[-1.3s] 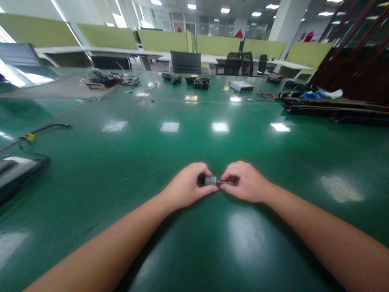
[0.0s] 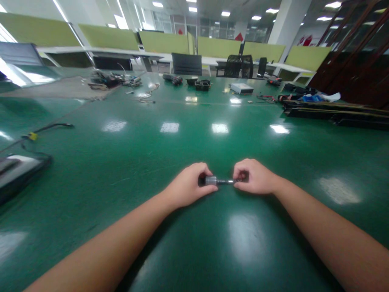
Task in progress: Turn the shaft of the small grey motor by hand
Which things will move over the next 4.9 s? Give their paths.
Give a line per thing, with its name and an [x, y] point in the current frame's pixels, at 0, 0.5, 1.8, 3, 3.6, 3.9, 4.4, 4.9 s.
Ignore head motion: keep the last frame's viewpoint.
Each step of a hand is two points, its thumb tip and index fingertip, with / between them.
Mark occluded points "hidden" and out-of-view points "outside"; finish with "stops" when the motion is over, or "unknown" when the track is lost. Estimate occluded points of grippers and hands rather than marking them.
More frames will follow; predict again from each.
right hand: [236, 185]/[237, 183] [225, 186]/[222, 182] [224, 186]/[224, 184] [228, 184]/[227, 181] [236, 179]/[235, 176] [234, 180]/[232, 177] [222, 185]/[219, 180] [222, 182]/[218, 178]

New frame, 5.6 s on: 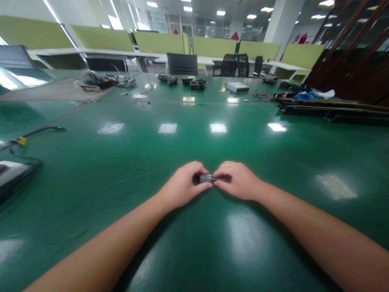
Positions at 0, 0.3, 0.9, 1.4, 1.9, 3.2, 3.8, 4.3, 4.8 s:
right hand: [216, 183]/[213, 181] [217, 184]/[214, 182] [217, 184]/[217, 182] [218, 184]/[218, 183] [222, 184]/[223, 182] [218, 185]/[213, 180] [217, 184]/[215, 182] stops

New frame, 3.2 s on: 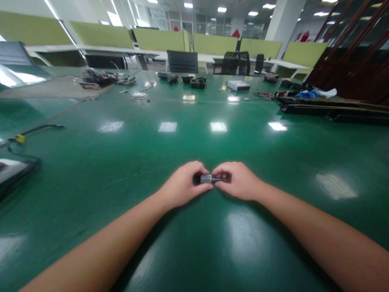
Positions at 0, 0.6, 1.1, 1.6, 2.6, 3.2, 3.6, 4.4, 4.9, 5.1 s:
right hand: [218, 184]/[213, 180] [216, 184]/[214, 182] [217, 184]/[215, 183] [219, 184]/[217, 183] [223, 184]/[220, 183] [232, 183]/[229, 183] [233, 182]/[231, 182] [217, 183]/[215, 181] stops

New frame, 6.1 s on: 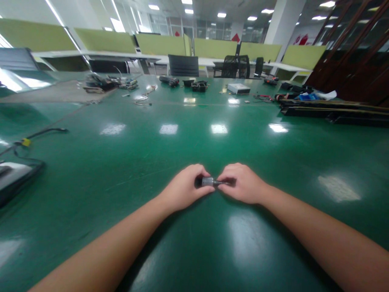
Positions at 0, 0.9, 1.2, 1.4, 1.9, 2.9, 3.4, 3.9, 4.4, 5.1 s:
right hand: [220, 187]/[218, 186] [228, 186]/[228, 186] [235, 184]/[234, 184] [235, 185]/[234, 184] [220, 186]/[216, 182] [220, 186]/[218, 185] [221, 186]/[219, 186] [220, 187]/[220, 185] stops

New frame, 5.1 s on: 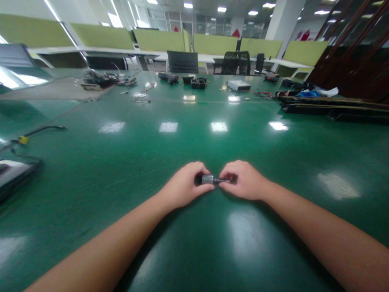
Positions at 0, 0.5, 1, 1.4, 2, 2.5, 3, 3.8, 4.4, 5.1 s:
right hand: [223, 185]/[222, 184] [227, 185]/[226, 183] [234, 184]/[233, 183] [223, 186]/[222, 183] [219, 185]/[216, 182] [220, 185]/[217, 184] [221, 186]/[218, 184] [220, 186]/[220, 184] [222, 185]/[222, 184] [229, 184]/[229, 182]

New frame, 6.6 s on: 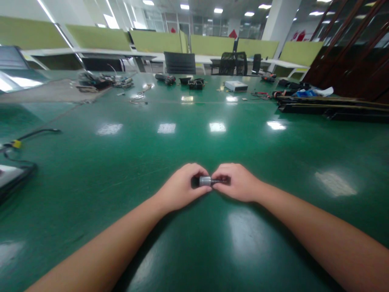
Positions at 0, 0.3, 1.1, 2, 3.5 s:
right hand: [215, 187]/[212, 184] [216, 187]/[213, 185] [217, 187]/[215, 185] [229, 183]/[229, 181] [217, 186]/[215, 183]

